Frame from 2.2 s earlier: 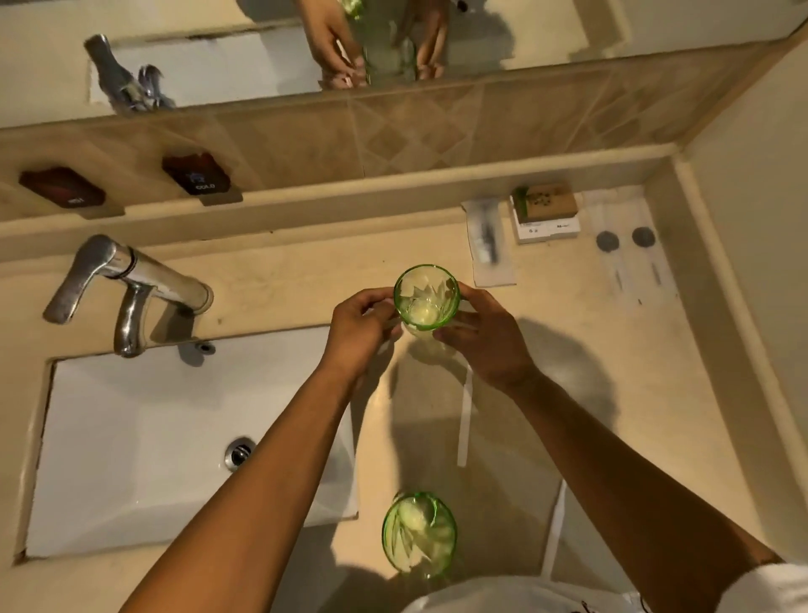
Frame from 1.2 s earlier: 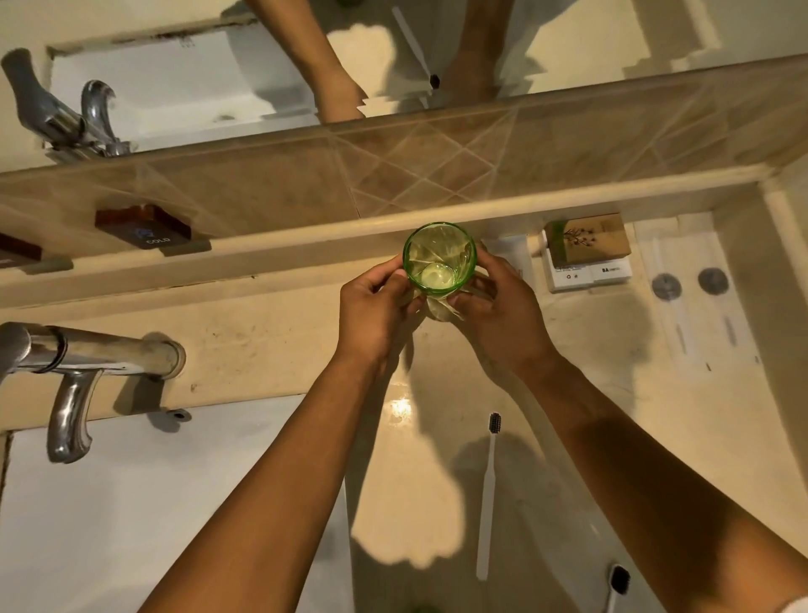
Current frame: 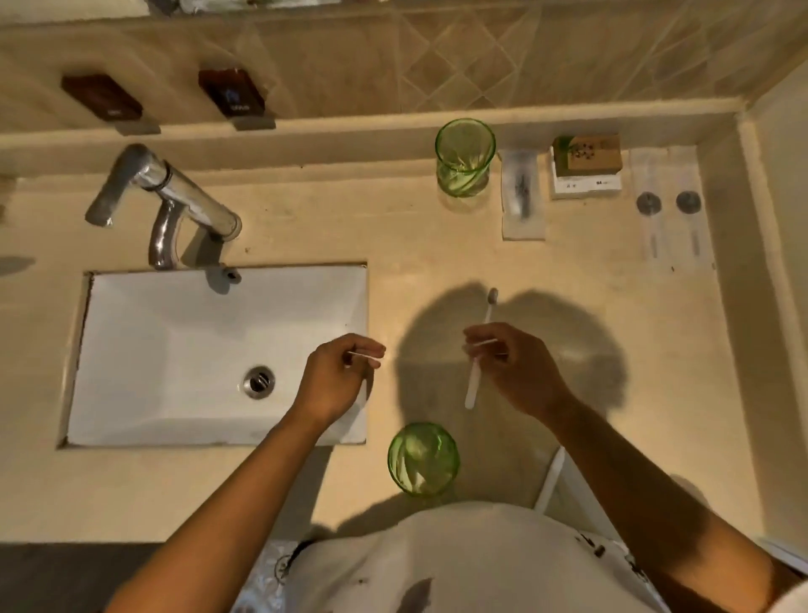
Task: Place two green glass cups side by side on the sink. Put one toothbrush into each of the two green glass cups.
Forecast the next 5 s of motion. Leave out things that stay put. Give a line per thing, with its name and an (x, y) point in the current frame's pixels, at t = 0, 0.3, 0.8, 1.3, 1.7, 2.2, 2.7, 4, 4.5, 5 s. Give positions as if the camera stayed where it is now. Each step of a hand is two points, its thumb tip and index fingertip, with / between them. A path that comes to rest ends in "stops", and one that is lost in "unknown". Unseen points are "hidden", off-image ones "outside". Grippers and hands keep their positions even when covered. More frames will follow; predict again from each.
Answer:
green glass cup: (423, 459) (423, 459) (428, 438) (410, 348) (392, 225) (384, 162) (386, 161) stops
white toothbrush with black bristles: (552, 475) (552, 475) (552, 475) (552, 475) (552, 475) (552, 475) (552, 475) (552, 475) (552, 475) (545, 454)
left hand: (354, 367)/(381, 357) (369, 451)/(393, 425) (409, 470)/(406, 430) (380, 387)/(373, 352) (371, 259)/(376, 213) (375, 176)/(360, 162) (376, 180)/(363, 158) (448, 319)/(456, 314) (542, 441)/(553, 439) (540, 450)/(549, 431)
right hand: (482, 359)/(464, 336) (471, 438)/(443, 403) (432, 472)/(427, 425) (421, 380)/(416, 347) (397, 253)/(397, 226) (391, 187)/(389, 157) (396, 187)/(392, 163) (509, 320)/(507, 307) (584, 451)/(590, 443) (551, 447)/(558, 450)

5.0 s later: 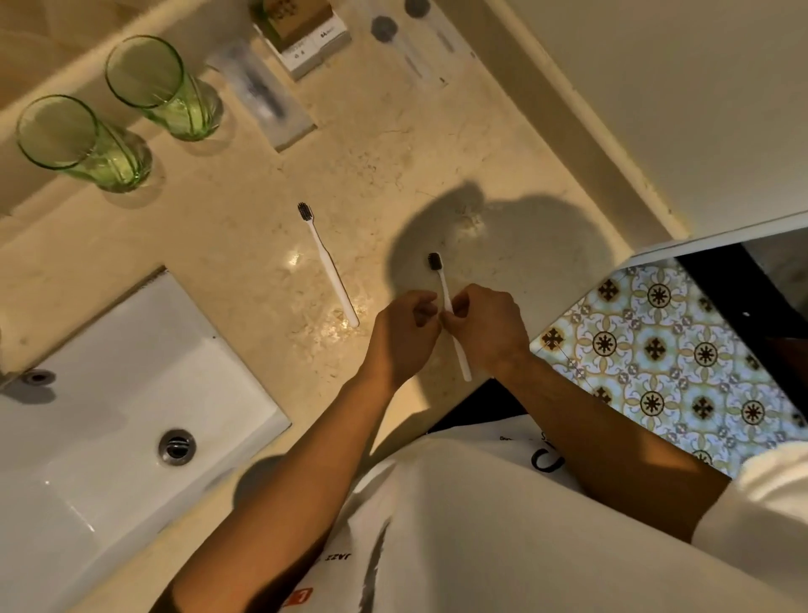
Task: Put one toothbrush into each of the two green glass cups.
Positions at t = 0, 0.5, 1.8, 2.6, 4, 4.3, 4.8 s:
white toothbrush with black bristles: (451, 317) (316, 224) (125, 20) (118, 14) stops
white toothbrush with black bristles: (328, 264) (328, 264) (328, 264) (328, 264) (328, 264) (321, 265) (242, 181)
left hand: (432, 317)/(432, 297) (222, 253)/(209, 248) (218, 242)/(178, 220) (218, 240)/(180, 220) (216, 242)/(176, 219) stops
right hand: (443, 308)/(452, 306) (312, 215)/(322, 225) (135, 28)/(144, 41) (136, 28)/(139, 25) (307, 221)/(320, 225) (301, 253)/(318, 252) (223, 173)/(242, 182)

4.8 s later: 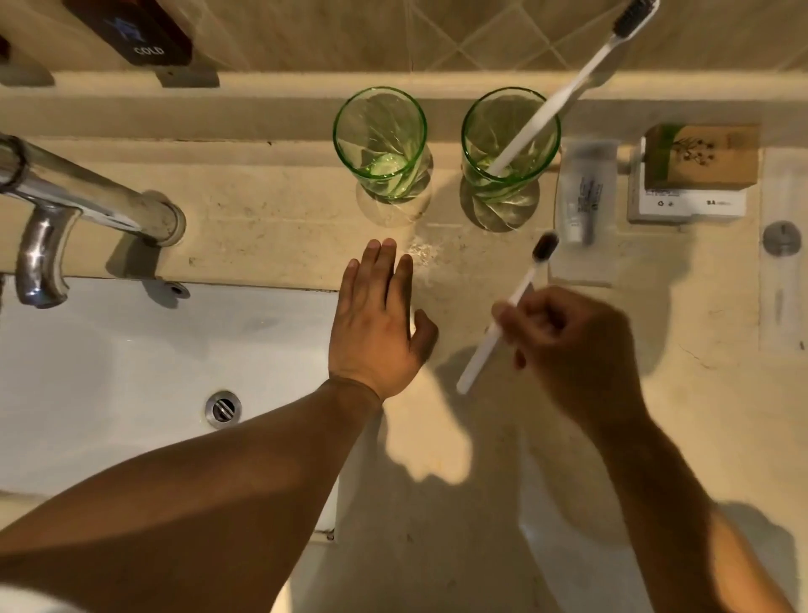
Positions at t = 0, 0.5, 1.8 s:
white toothbrush with black bristles: (508, 313) (438, 50) (407, 89)
right hand: (499, 297)/(509, 317) (423, 60)/(423, 77) (405, 77)/(396, 103)

